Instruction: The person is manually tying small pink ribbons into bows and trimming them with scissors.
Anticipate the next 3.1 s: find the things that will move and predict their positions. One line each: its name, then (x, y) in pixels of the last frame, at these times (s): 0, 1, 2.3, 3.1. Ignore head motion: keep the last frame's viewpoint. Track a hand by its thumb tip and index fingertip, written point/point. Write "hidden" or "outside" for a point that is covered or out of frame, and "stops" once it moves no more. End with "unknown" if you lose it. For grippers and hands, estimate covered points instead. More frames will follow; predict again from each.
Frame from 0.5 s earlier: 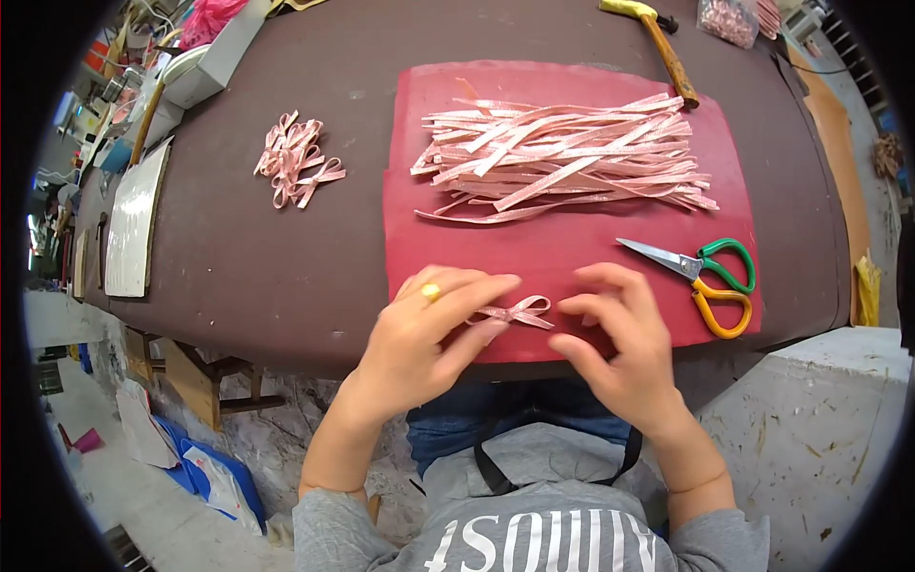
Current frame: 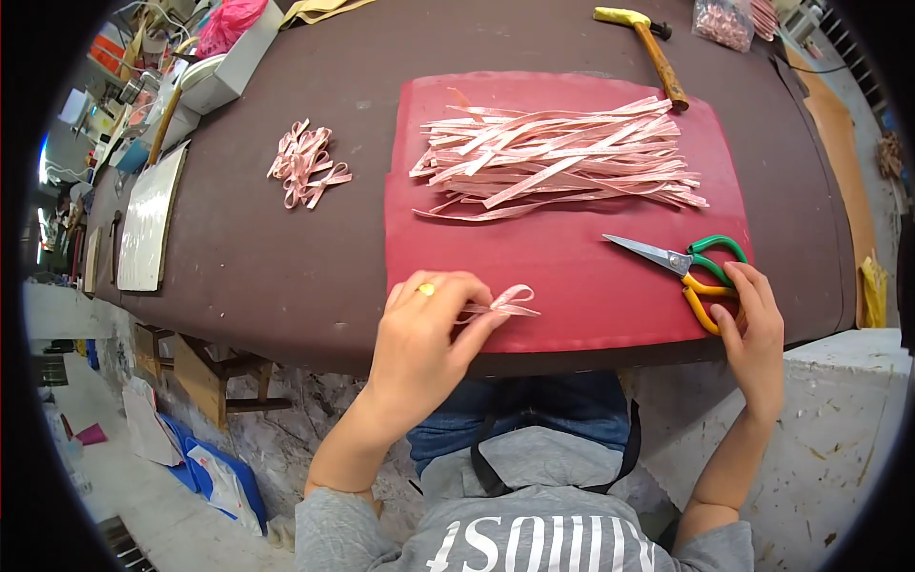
small pink ribbon bow: (495, 306) (430, 444) hidden hidden
scissors with green and yellow handles: (686, 267) (498, 444) (724, 219) (729, 184)
left hand: (481, 313)/(486, 289) (437, 433)/(441, 424) (371, 162)/(359, 130) (554, 295)/(561, 278)
right hand: (724, 306)/(728, 279) (505, 514)/(505, 426) (735, 237)/(747, 210) (614, 271)/(609, 261)

